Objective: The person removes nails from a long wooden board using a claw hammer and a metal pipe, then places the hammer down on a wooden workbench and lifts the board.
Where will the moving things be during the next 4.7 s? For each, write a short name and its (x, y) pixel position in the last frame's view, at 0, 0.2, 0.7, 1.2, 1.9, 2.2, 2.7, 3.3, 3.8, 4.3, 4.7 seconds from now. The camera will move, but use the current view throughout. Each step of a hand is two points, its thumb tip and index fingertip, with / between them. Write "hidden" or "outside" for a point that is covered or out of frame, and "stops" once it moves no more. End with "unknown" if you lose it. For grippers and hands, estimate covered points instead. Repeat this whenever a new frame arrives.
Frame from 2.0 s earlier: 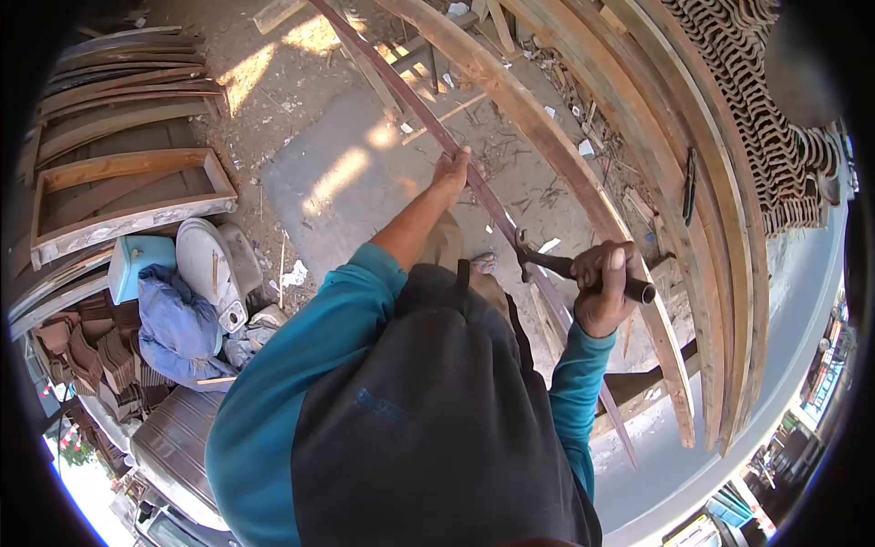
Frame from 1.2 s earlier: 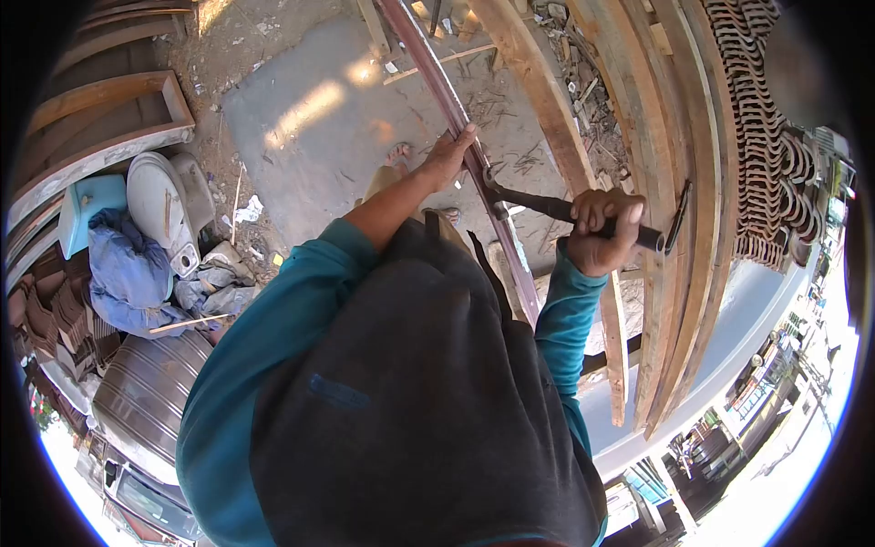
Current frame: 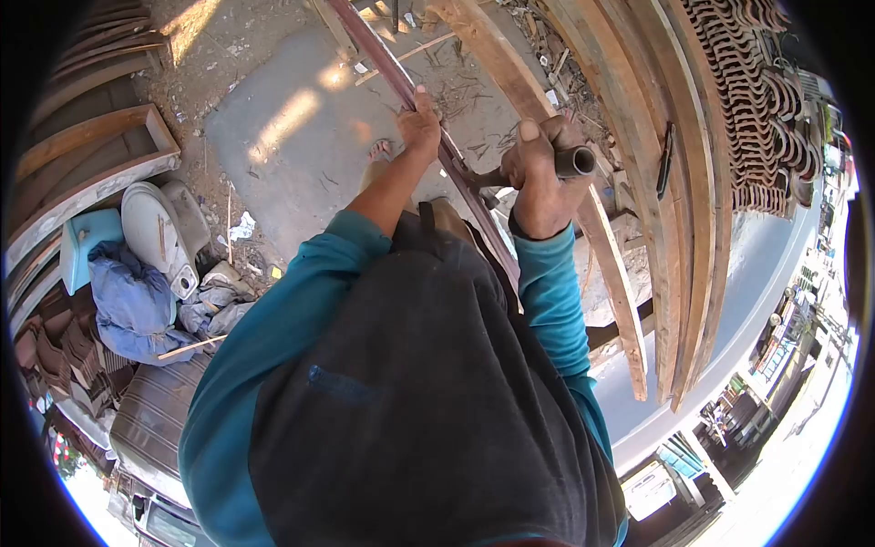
claw hammer with metal pipe handle: (511, 172) (562, 239) (583, 262) (517, 258) (437, 173) (338, 93) outside outside outside (223, 13) (176, 27)
long thin reddish-brown wooden board: (453, 160) (448, 160) (460, 162) (485, 150) (399, 85) (336, 4) (336, 4) (336, 4) (336, 4) (347, 18) (342, 41)
left hand: (425, 83)/(432, 107) (416, 81)/(422, 102) (400, 104)/(380, 109) outside (372, 49)/(370, 67) (357, 132)/(384, 98) (239, 51)/(245, 40) outside outside outside outside
right hand: (554, 140)/(554, 168) (659, 266)/(640, 277) (666, 307)/(643, 307) (505, 214)/(496, 232) (461, 143)/(452, 171) (363, 59)/(365, 95) outside outside outside (192, 20)/(199, 37) (150, 42)/(160, 56)

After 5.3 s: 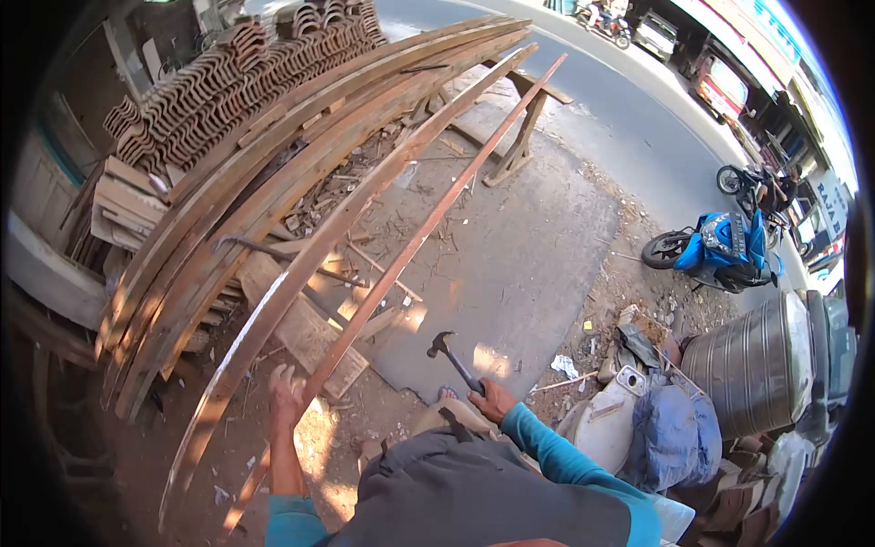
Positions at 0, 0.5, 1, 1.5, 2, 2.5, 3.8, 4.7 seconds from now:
claw hammer with metal pipe handle: (459, 368) (366, 390) (376, 397) (357, 402) (294, 423) (294, 412) (285, 418) (252, 435)
long thin reddish-brown wooden board: (417, 242) (332, 365) (369, 311) (366, 321) (362, 335) (367, 334) (334, 365) (356, 341)
left hand: (300, 384)/(291, 369) (245, 515)/(214, 491) (247, 501)/(239, 491) (271, 460)/(264, 454) (275, 462)/(264, 457) (276, 461)/(265, 456) (244, 507)/(222, 501) (263, 482)/(254, 475)
right hand: (469, 394)/(482, 393) (368, 415)/(378, 422) (378, 425)/(394, 419) (360, 426)/(376, 432) (310, 441)/(322, 434) (307, 433)/(321, 426) (296, 440)/(314, 442) (267, 460)/(278, 450)

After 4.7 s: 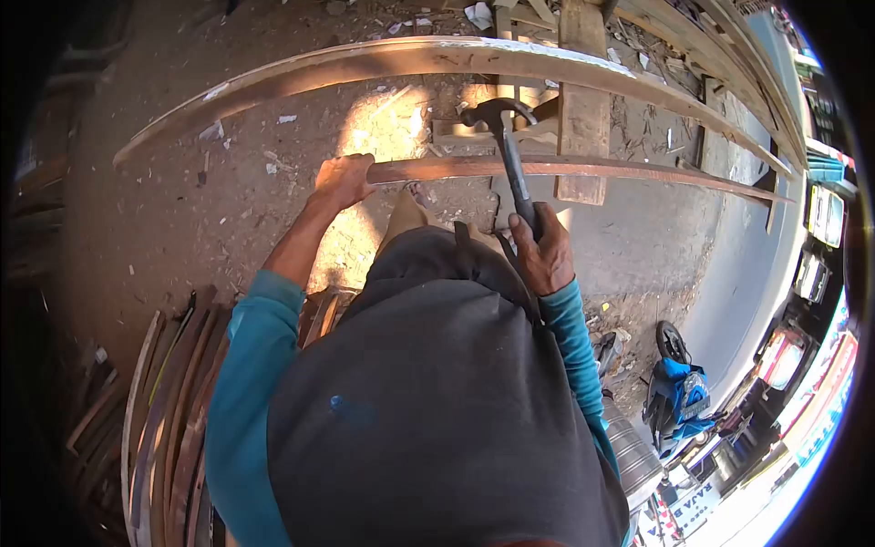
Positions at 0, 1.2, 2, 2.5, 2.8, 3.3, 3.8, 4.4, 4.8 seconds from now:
claw hammer with metal pipe handle: (514, 170) (462, 131) (506, 140) (564, 135) (445, 186) (674, 200) (651, 207) (632, 168) (626, 135)
long thin reddish-brown wooden board: (588, 165) (561, 171) (566, 170) (600, 173) (571, 171) (582, 156) (591, 154) (586, 161) (566, 162)
left hand: (372, 187)/(365, 170) (363, 179)/(363, 174) (365, 187)/(366, 179) (362, 189)/(365, 180) (365, 184)/(365, 172) (381, 181)/(372, 170) (383, 175)/(368, 166) (390, 204)/(374, 182) (389, 198)/(377, 179)
right hand: (513, 219)/(527, 215) (460, 184)/(478, 185) (478, 181)/(490, 181) (512, 169)/(515, 176) (456, 222)/(469, 214) (704, 235)/(670, 190) (666, 198)/(664, 190) (645, 120)/(639, 140) (618, 92)/(618, 106)

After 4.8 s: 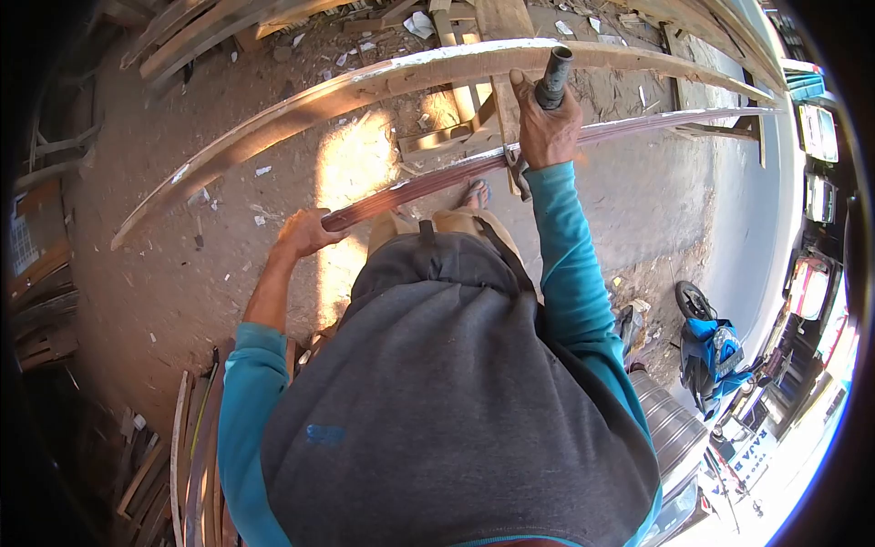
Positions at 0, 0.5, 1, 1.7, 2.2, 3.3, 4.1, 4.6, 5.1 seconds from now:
claw hammer with metal pipe handle: (539, 116) (585, 167) (596, 158) (616, 154) (635, 148) (528, 168) (558, 151) (565, 138) (568, 143)
long thin reddish-brown wooden board: (511, 156) (539, 149) (589, 161) (679, 147) (682, 155) (656, 143) (600, 150) (624, 127) (590, 128)
left hand: (346, 236)/(334, 219) (331, 238)/(329, 228) (349, 231)/(323, 183) (432, 191)/(431, 175) (443, 198)/(436, 182) (413, 213)/(403, 194) (400, 214)/(392, 196) (407, 203)/(394, 188) (404, 203)/(396, 182)
right hand: (513, 75)/(524, 88) (643, 133)/(629, 145) (607, 122)/(603, 137) (621, 135)/(614, 137) (635, 122)/(626, 136) (501, 140)/(522, 156) (555, 121)/(549, 142) (576, 90)/(574, 113) (571, 96)/(572, 122)

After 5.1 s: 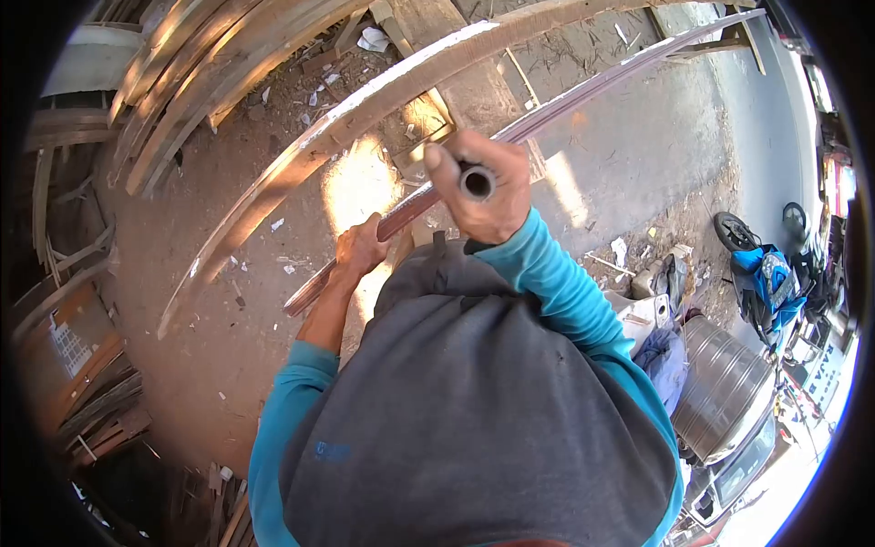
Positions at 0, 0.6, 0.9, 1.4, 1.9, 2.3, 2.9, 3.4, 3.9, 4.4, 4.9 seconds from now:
claw hammer with metal pipe handle: (474, 179) (653, 150) (654, 206) (642, 251) (479, 263) (301, 242) (316, 264) (324, 271) (304, 293) (345, 241) (569, 151)
long thin reddish-brown wooden board: (533, 120) (561, 116) (577, 118) (635, 87) (439, 197) (439, 191) (395, 231) (452, 194) (424, 192) (483, 151) (448, 163)
left hand: (389, 241)/(378, 223) (414, 228)/(399, 197) (420, 217)/(400, 180) (400, 229)/(387, 214) (288, 223)/(285, 223) (323, 243)/(336, 256) (321, 251)/(328, 263) (319, 240)/(327, 253) (303, 233)/(317, 244) (326, 220)/(332, 235) (301, 220)/(311, 236)
right hand: (459, 125)/(477, 149) (722, 145)/(707, 155) (697, 192)/(688, 202) (660, 221)/(649, 235) (572, 206)/(552, 227) (255, 236)/(287, 231) (262, 214)/(296, 220) (282, 235)/(309, 244) (264, 292)/(294, 290) (321, 168)/(342, 193) (694, 153)/(662, 138)

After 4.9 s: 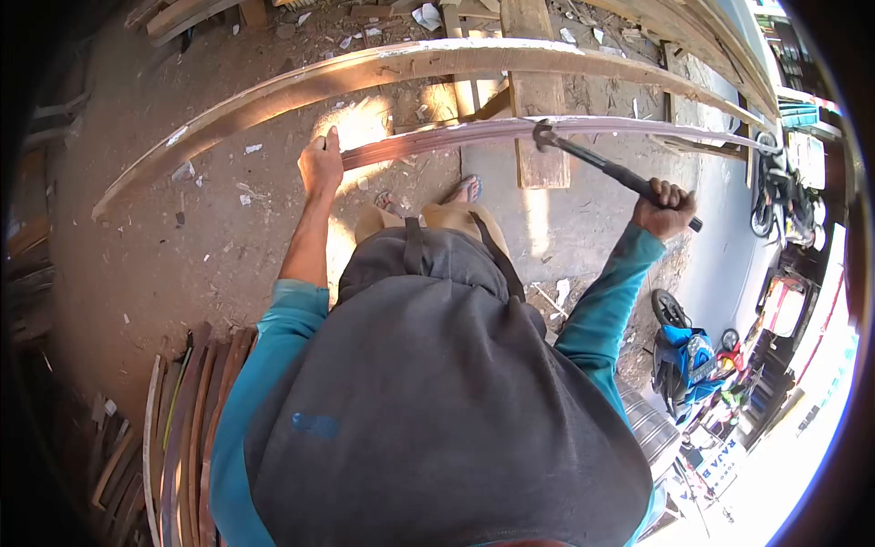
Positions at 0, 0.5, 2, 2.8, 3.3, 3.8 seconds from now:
claw hammer with metal pipe handle: (612, 170) (652, 181) outside outside stops
long thin reddish-brown wooden board: (561, 126) (644, 122) (644, 114) (709, 160) (710, 186) (617, 281)
left hand: (335, 127)/(331, 150) (505, 128)/(500, 95) (574, 134)/(574, 110) (538, 197)/(544, 169) (257, 286)/(237, 271) (502, 294)/(492, 262)
right hand: (699, 207)/(681, 188) (708, 212)/(695, 210) (643, 28)/(625, 21) (666, 72)/(654, 70) (596, 192)/(597, 164) (417, 333)/(403, 291)

